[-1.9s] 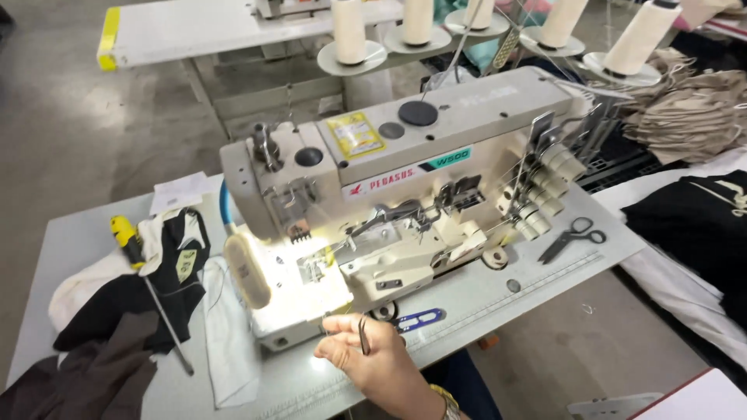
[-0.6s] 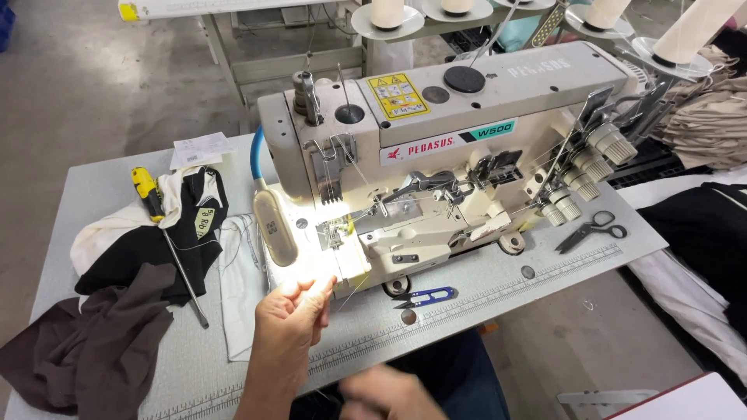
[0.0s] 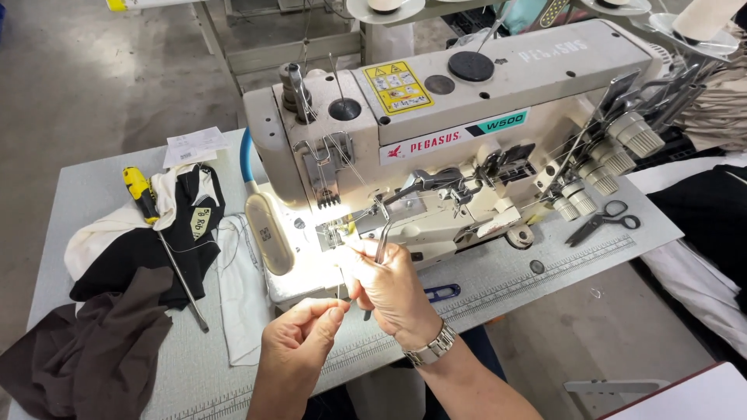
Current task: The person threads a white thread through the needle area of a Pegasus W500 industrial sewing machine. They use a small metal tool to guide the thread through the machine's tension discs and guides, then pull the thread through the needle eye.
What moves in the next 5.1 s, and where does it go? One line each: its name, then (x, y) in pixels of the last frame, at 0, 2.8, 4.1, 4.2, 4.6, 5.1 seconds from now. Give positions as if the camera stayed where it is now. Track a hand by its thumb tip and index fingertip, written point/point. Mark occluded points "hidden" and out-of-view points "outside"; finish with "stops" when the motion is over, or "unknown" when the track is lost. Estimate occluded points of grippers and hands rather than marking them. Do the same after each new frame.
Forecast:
metal tweezers: (381, 250) (499, 374) (402, 366) (396, 359) (390, 337) (384, 328)
blue thread snips: (441, 293) (441, 293) (374, 315) (369, 308) (376, 293) (401, 294)
white thread: (344, 286) (350, 280) (353, 266) (353, 265) (356, 266) (329, 263)
left hand: (341, 313)/(353, 311) (383, 340)/(381, 353) (346, 277)/(340, 276) (344, 275)/(340, 275) (339, 278)/(346, 279) (325, 267)/(326, 267)
right hand: (339, 250)/(334, 266) (469, 365)/(463, 387) (371, 301)/(358, 331) (365, 295)/(353, 324) (373, 271)/(360, 301) (425, 313)/(414, 310)

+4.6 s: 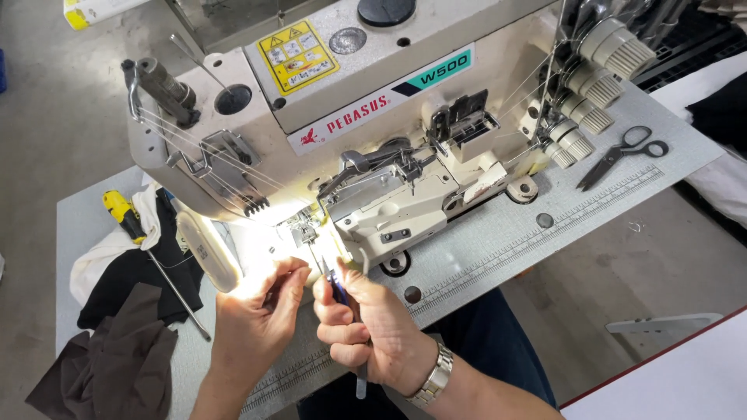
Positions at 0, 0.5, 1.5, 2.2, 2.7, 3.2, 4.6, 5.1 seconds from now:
metal tweezers: (363, 327) (350, 321) (317, 307) (312, 318) (328, 306) (322, 305) (360, 276) (352, 272)
blue thread snips: (335, 286) (375, 274) (438, 256) stops
white thread: (315, 259) (292, 259) (283, 272) (266, 265) (275, 261) (272, 260) (310, 241) (303, 239)
left hand: (299, 275)/(306, 274) (288, 264)/(290, 264) (281, 270)/(274, 256) (274, 256)/(276, 233) (270, 259)/(264, 240) (267, 263)/(259, 239) (239, 228)/(226, 205) (298, 235)/(283, 220)
right hand: (338, 261)/(325, 295) (411, 291)/(399, 289) (312, 331)/(300, 291) (270, 306)/(266, 286) (283, 296)/(284, 275) (279, 296)/(278, 279) (330, 259)/(327, 247) (319, 251)/(321, 249)

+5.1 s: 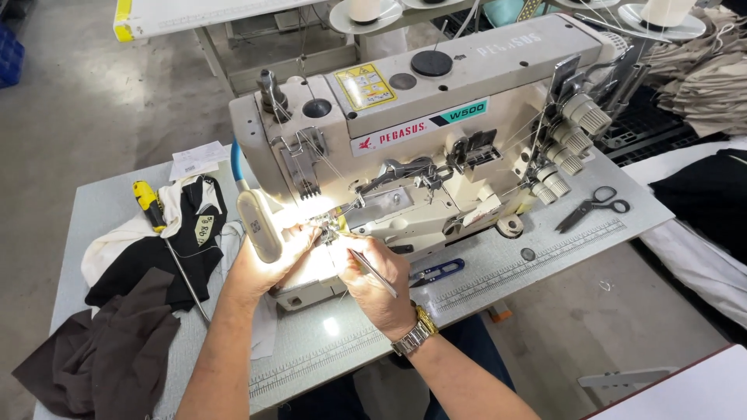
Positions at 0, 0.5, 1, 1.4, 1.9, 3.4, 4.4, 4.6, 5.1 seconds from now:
left hand: (320, 239)/(307, 225) (324, 242)/(312, 230) (325, 241)/(313, 235) (332, 235)/(319, 233) (330, 237)/(315, 232) (329, 236)/(316, 235) (327, 241)/(316, 239) (321, 239)/(311, 234) (315, 243)/(305, 237)

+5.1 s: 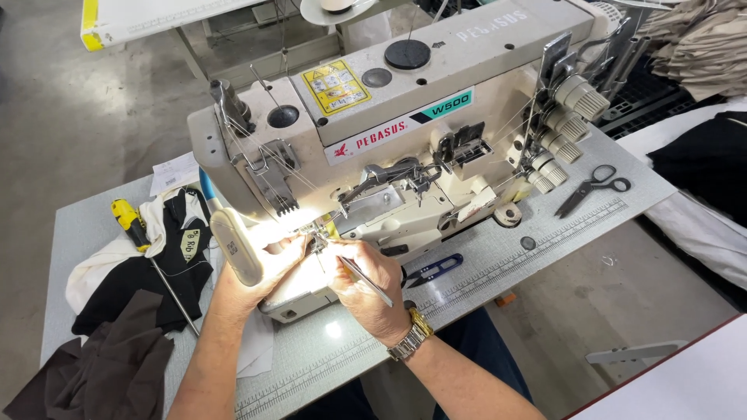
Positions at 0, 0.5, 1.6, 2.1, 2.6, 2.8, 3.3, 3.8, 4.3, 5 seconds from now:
metal tweezers: (364, 279) (364, 281) (363, 275) (365, 276) (371, 266) (371, 265) (374, 261) (382, 241) stops
left hand: (304, 249)/(293, 244) (303, 244)/(283, 256) (300, 240)/(274, 259) (302, 242)/(284, 259) (303, 245)/(289, 253) (304, 247)/(290, 251) stops
right hand: (333, 251)/(335, 252) (335, 254)/(333, 245) (336, 249)/(332, 239) (340, 257)/(337, 254) (341, 252)/(340, 247) (342, 251)/(340, 247) (341, 248)/(341, 244) (340, 234)/(340, 233) (342, 232)/(341, 228) (339, 237)/(338, 234)

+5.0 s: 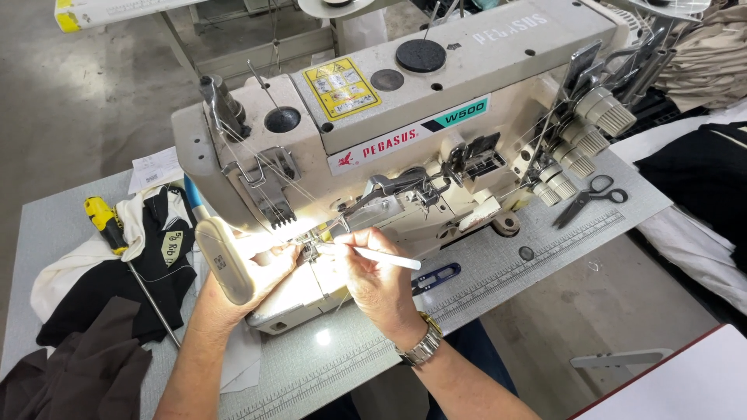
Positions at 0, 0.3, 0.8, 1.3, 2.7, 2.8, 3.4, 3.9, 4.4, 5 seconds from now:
metal tweezers: (378, 255) (364, 268) (355, 279) (358, 275) (372, 254) (373, 253) (369, 252) (365, 255) (367, 258) (372, 256)
white thread: (312, 253) (297, 248) (303, 251) (306, 248) hidden hidden (302, 250) (307, 250) stops
black and white fabric piece: (114, 272) (114, 272) (114, 272) (114, 272) (114, 272) (114, 272) (120, 278) (85, 287) stops
yellow-handled screwdriver: (124, 254) (124, 254) (124, 254) (124, 254) (124, 254) (124, 254) (113, 262) (86, 270) stops
left hand: (298, 262)/(281, 255) (279, 262)/(273, 252) (294, 258)/(285, 264) (298, 266)/(283, 241) (244, 275)/(249, 265) (163, 295)/(185, 270) (142, 270)/(84, 251) (116, 265)/(94, 255) (304, 258)/(295, 252) (305, 258)/(292, 261)
right hand: (337, 250)/(335, 246) (343, 268)/(333, 245) (329, 272)/(326, 251) (328, 266)/(326, 248) (336, 252)/(332, 241) (334, 252)/(331, 239) (328, 252)/(327, 240) (334, 256)/(331, 240) (340, 252)/(338, 241) (342, 250)/(340, 241)

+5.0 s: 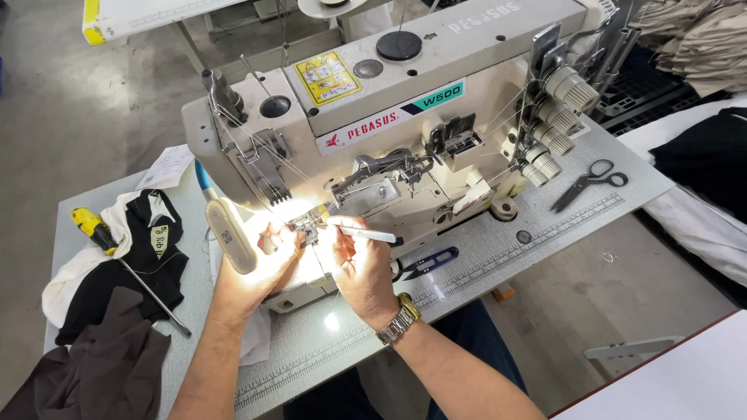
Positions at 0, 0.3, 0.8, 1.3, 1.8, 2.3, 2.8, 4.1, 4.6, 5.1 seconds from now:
metal tweezers: (362, 232) (356, 237) (351, 245) (353, 246) (355, 243) (353, 240) (352, 242) (346, 240) (347, 247) (396, 271)
white thread: (308, 228) (304, 228) (304, 224) (304, 225) (308, 228) (306, 226) (307, 226) (306, 226) (301, 226) (298, 242)
left hand: (303, 237)/(291, 241) (293, 236)/(280, 230) (298, 245)/(270, 212) (307, 244)/(285, 216) (306, 244)/(292, 232) (307, 247)/(294, 236) (308, 247)/(292, 234) (308, 243)/(281, 215) (293, 234)/(276, 219) (269, 294)/(254, 268)
right hand: (334, 227)/(333, 219) (331, 232)/(328, 222) (323, 237)/(321, 224) (329, 241)/(325, 227) (331, 238)/(328, 226) (329, 233)/(328, 222) (329, 235)/(327, 222) (322, 230)/(324, 221) (319, 233)/(321, 222) (347, 270)/(341, 263)

